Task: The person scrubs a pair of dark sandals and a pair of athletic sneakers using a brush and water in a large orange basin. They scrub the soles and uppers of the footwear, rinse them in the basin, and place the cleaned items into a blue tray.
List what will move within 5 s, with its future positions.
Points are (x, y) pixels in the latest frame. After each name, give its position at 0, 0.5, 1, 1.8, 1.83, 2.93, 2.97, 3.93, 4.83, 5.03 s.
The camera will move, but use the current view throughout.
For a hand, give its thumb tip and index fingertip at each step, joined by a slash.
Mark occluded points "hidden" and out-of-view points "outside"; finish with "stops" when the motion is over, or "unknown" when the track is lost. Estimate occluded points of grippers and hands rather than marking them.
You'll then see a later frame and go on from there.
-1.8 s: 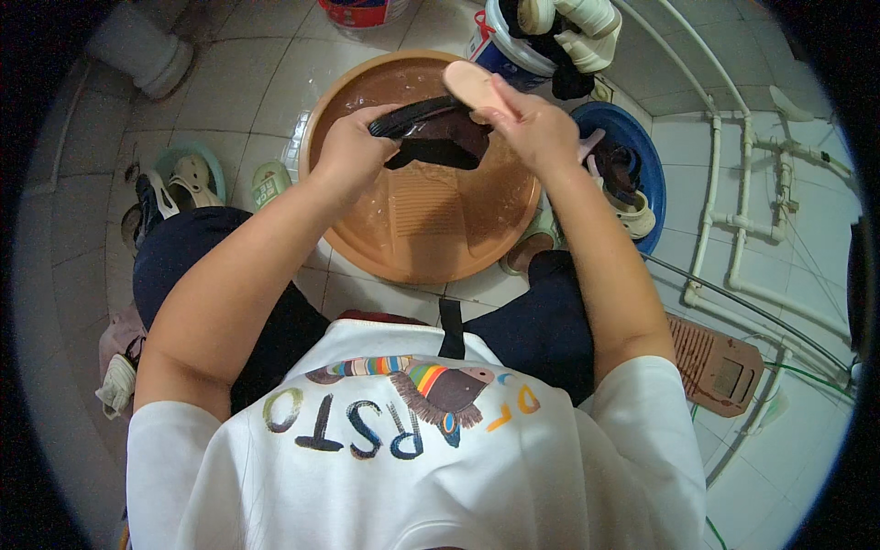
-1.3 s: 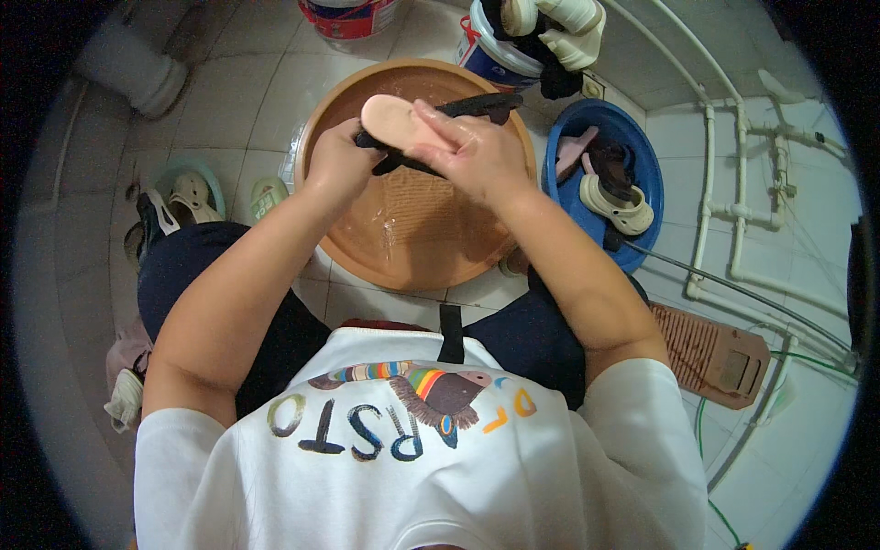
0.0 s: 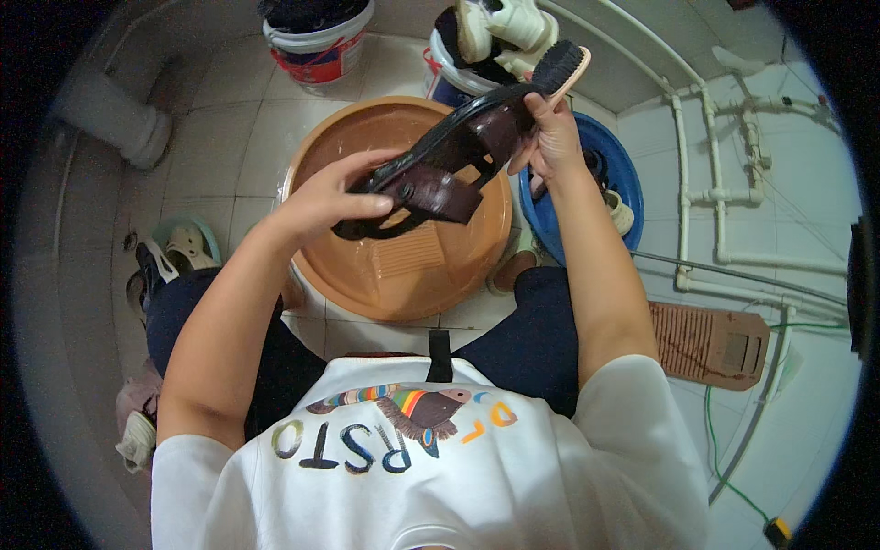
peach scrub brush: (558, 76) (425, 98) (418, 112) (447, 114) (452, 110) (472, 202) (469, 207) (368, 225) (360, 251) (458, 211)
dark brown sandal: (440, 162) (384, 188) (379, 186) (376, 172) (377, 170) (388, 234) (389, 237) (382, 246) (400, 246) (398, 252)
left hand: (392, 206)/(401, 154) (408, 159)/(396, 143) (392, 157)/(382, 142) (374, 145)/(371, 125) (372, 146)/(369, 126) (348, 261)/(353, 231) (347, 262)/(352, 231) (345, 249)/(347, 231) (346, 275)/(356, 264) (344, 274)/(354, 263)
right hand: (526, 94)/(524, 76) (438, 124)/(450, 74) (438, 135)/(441, 104) (465, 128)/(472, 108) (462, 123)/(467, 101) (462, 210)/(472, 204) (461, 215)/(472, 209) (386, 235)/(391, 217) (382, 251)/(392, 249) (448, 223)/(457, 214)

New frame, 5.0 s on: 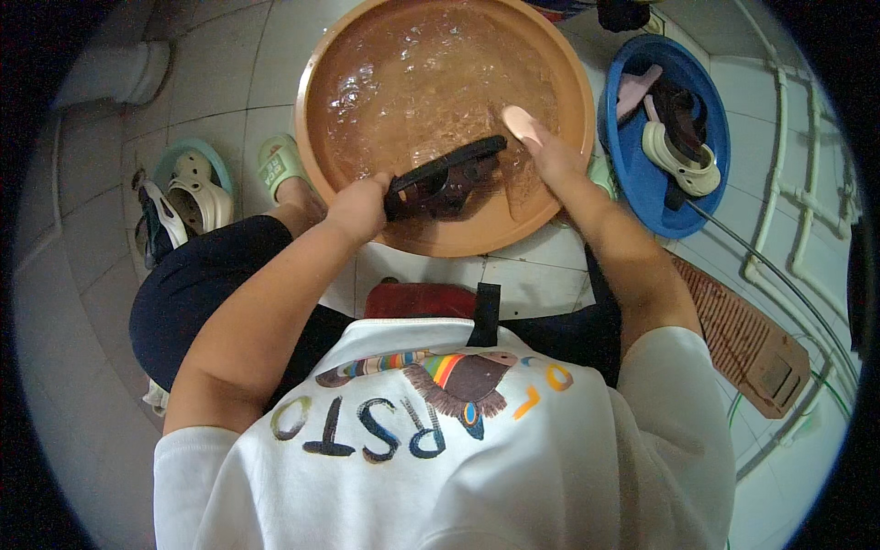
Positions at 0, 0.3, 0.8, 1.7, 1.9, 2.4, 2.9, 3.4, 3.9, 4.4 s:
peach scrub brush: (523, 128) (524, 129) (398, 163) (537, 107) (573, 119) (764, 211) (711, 151) (710, 155) (605, 162) (620, 58)
dark brown sandal: (444, 177) (437, 171) (449, 158) (486, 161) (525, 164) (716, 144) (718, 134) (708, 130) stops
dark brown sandal: (678, 117) (678, 117) (678, 117) (678, 117) (678, 117) (678, 117) (678, 117) (672, 113) (472, 59) (439, 119)
left hand: (375, 201)/(387, 185) (373, 199)/(378, 187) (374, 202)/(380, 189) (409, 158)/(426, 138) (450, 143)/(465, 120) (543, 93)/(534, 53) (557, 179)/(552, 148) (559, 185)/(545, 159) outside (449, 85)/(439, 47)
right hand: (508, 141)/(520, 130) (515, 136)/(529, 129) (423, 171)/(437, 162) (539, 167)/(548, 88) (590, 181)/(587, 105) (740, 210)/(762, 201) (694, 143)/(703, 162) (685, 140)/(687, 141) (585, 197)/(588, 167) (610, 130)/(675, 34)

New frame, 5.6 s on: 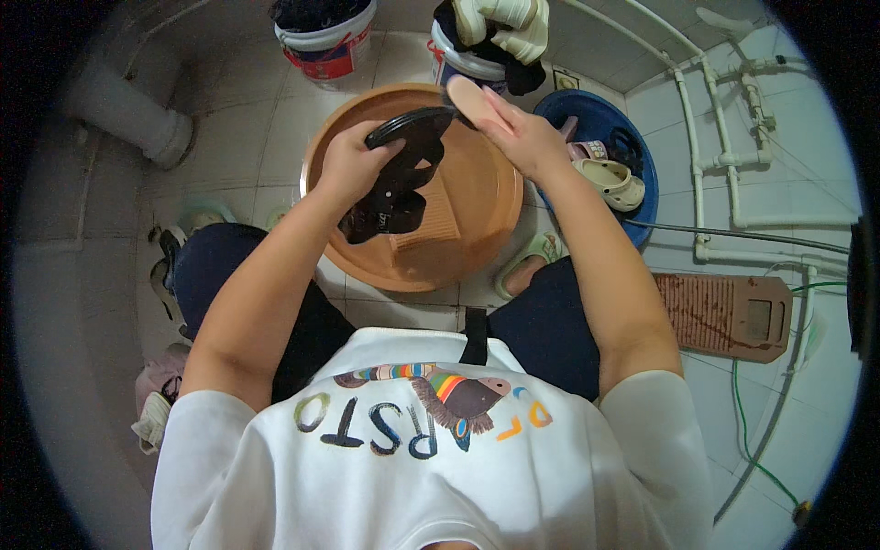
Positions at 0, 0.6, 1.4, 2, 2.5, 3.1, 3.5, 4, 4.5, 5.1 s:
peach scrub brush: (472, 104) (457, 88) (452, 97) (404, 137) (439, 118) (387, 141) (404, 134) (464, 109) (487, 107) (506, 174)
dark brown sandal: (397, 172) (406, 156) (440, 160) (430, 172) (440, 166) (424, 178) (424, 171) (428, 146) (419, 138) (419, 182)
left hand: (398, 141)/(396, 127) (393, 132)/(389, 122) (407, 150)/(412, 129) (400, 155)/(400, 140) (398, 154)/(396, 135) (396, 152)/(395, 139) (403, 147)/(403, 134) (391, 137)/(393, 116) (372, 130)/(374, 110) (362, 177)/(364, 175)
right hand: (474, 122)/(482, 89) (464, 120)/(474, 83) (460, 132)/(469, 82) (434, 134)/(425, 110) (437, 125)/(429, 104) (415, 133)/(409, 111) (419, 137)/(416, 105) (470, 108)/(467, 103) (496, 108)/(501, 109) (488, 177)/(498, 181)

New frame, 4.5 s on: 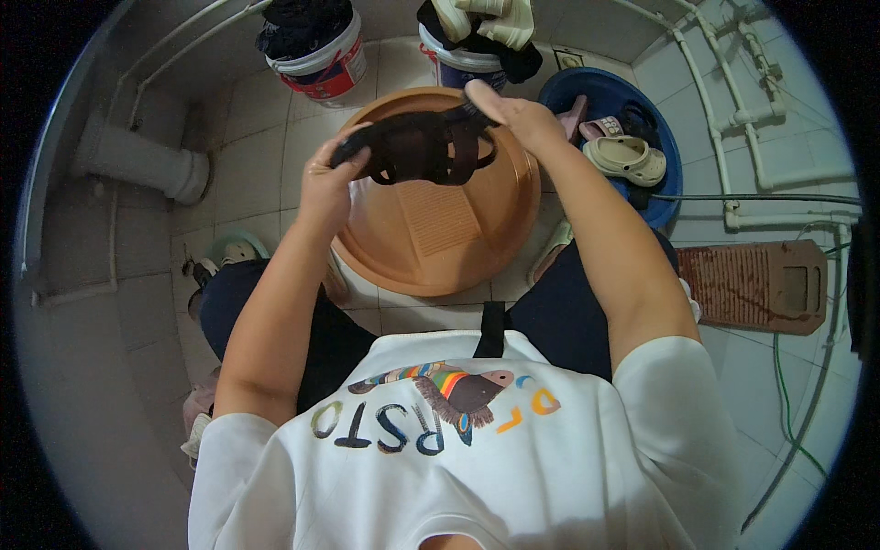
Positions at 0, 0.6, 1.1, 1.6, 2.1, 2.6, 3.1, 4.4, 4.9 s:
peach scrub brush: (484, 102) (522, 165) (502, 164) (488, 150) (424, 166) (442, 156) (480, 170) (444, 131) (405, 155)
dark brown sandal: (415, 147) (430, 185) (428, 188) (416, 173) (422, 168) (425, 168) (408, 175) (402, 183) (397, 186)
left hand: (367, 147)/(366, 128) (377, 189)/(379, 187) (391, 215)/(388, 217) (383, 189)/(381, 181) (399, 198)/(407, 183) (401, 202)/(405, 192) (400, 213)/(405, 219) (399, 230)/(397, 241) (399, 237)/(400, 248)
right hand: (492, 102)/(500, 101) (503, 171)/(515, 173) (489, 174)/(502, 170) (478, 162)/(481, 155) (430, 171)/(436, 154) (442, 164)/(450, 148) (477, 172)/(478, 161) (445, 142)/(449, 130) (411, 170)/(407, 153)

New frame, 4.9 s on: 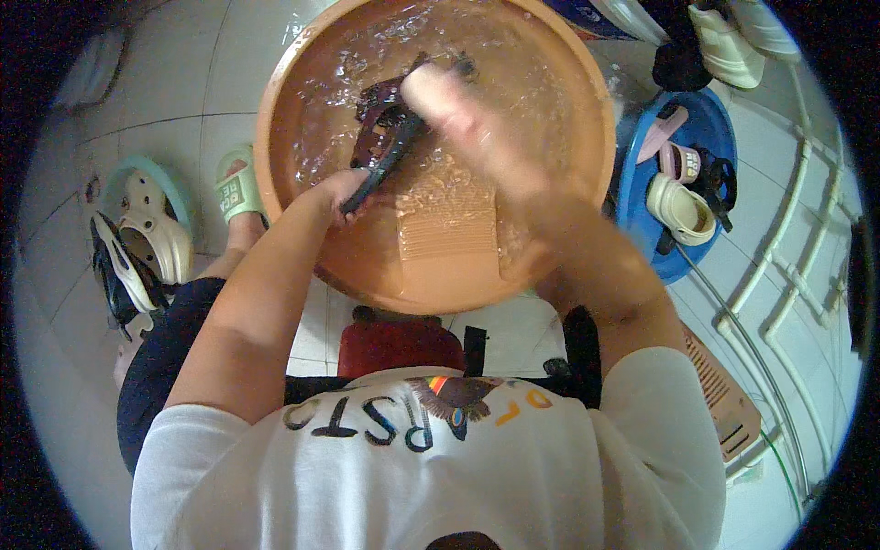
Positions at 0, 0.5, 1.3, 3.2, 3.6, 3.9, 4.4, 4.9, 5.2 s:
peach scrub brush: (435, 96) (518, 109) (499, 133) (538, 118) (565, 149) (584, 178) (633, 196) (604, 242) (529, 222)
dark brown sandal: (397, 126) (407, 122) (447, 127) (673, 165) stops
black and teal sneaker with white sole: (122, 268) (122, 268) (122, 268) (122, 268) (128, 273) (128, 270) (231, 153) (409, 133) (407, 124)
left hand: (374, 176)/(371, 194) (369, 165)/(370, 178) (437, 185)/(407, 182) (260, 60)/(264, 13) (118, 280)/(113, 274) (114, 263)/(108, 264) (188, 163)/(166, 118) (348, 148)/(348, 147) (384, 157)/(369, 124)
right hand: (436, 132)/(438, 92) (518, 124)/(528, 105) (480, 155)/(501, 129) (568, 185)/(575, 113) (573, 231)/(587, 158) (570, 245)/(592, 177) (617, 269)/(643, 199) (595, 303)/(612, 249) (530, 250)/(533, 226)

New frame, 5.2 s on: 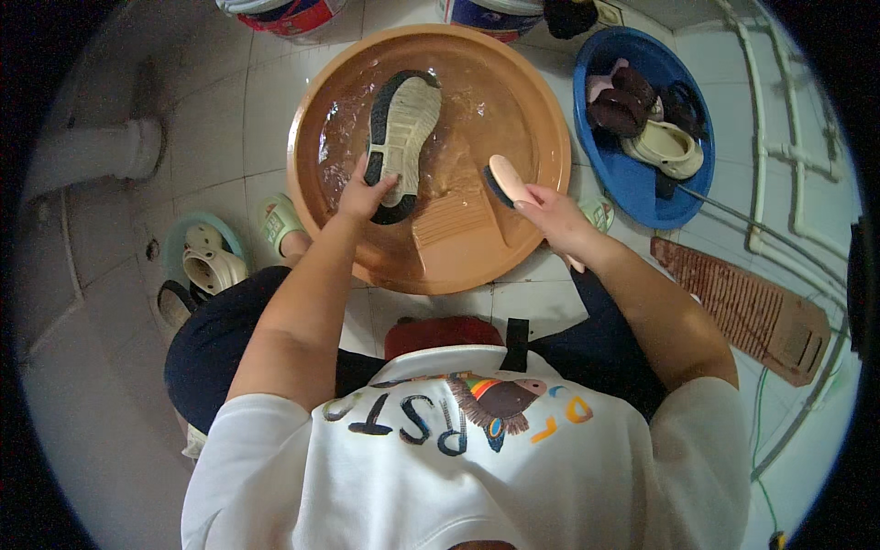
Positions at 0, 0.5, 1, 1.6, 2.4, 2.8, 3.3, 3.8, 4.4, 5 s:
peach scrub brush: (510, 184) (504, 136) (404, 133) (491, 135) (426, 120) (433, 157) (431, 115) (452, 114) (446, 146) (454, 157)
black and teal sneaker with white sole: (401, 146) (384, 157) (399, 148) (426, 134) (443, 176) (442, 180) (442, 187) (433, 175) (439, 177) (444, 175)
left hand: (390, 173)/(376, 154) (362, 168)/(371, 182) (400, 153)/(372, 143) (429, 150)/(390, 122) (436, 168)/(414, 141) (424, 177)/(410, 166) (426, 170)/(409, 170) (413, 167)/(399, 172) (417, 170)/(404, 167) (424, 169)/(411, 167)
right hand: (516, 204)/(518, 190) (503, 153)/(508, 146) (417, 146)/(417, 120) (499, 151)/(498, 148) (443, 129)/(442, 119) (447, 159)/(447, 144) (445, 132)/(455, 128) (465, 141)/(468, 129) (456, 157)/(449, 136) (464, 160)/(462, 148)

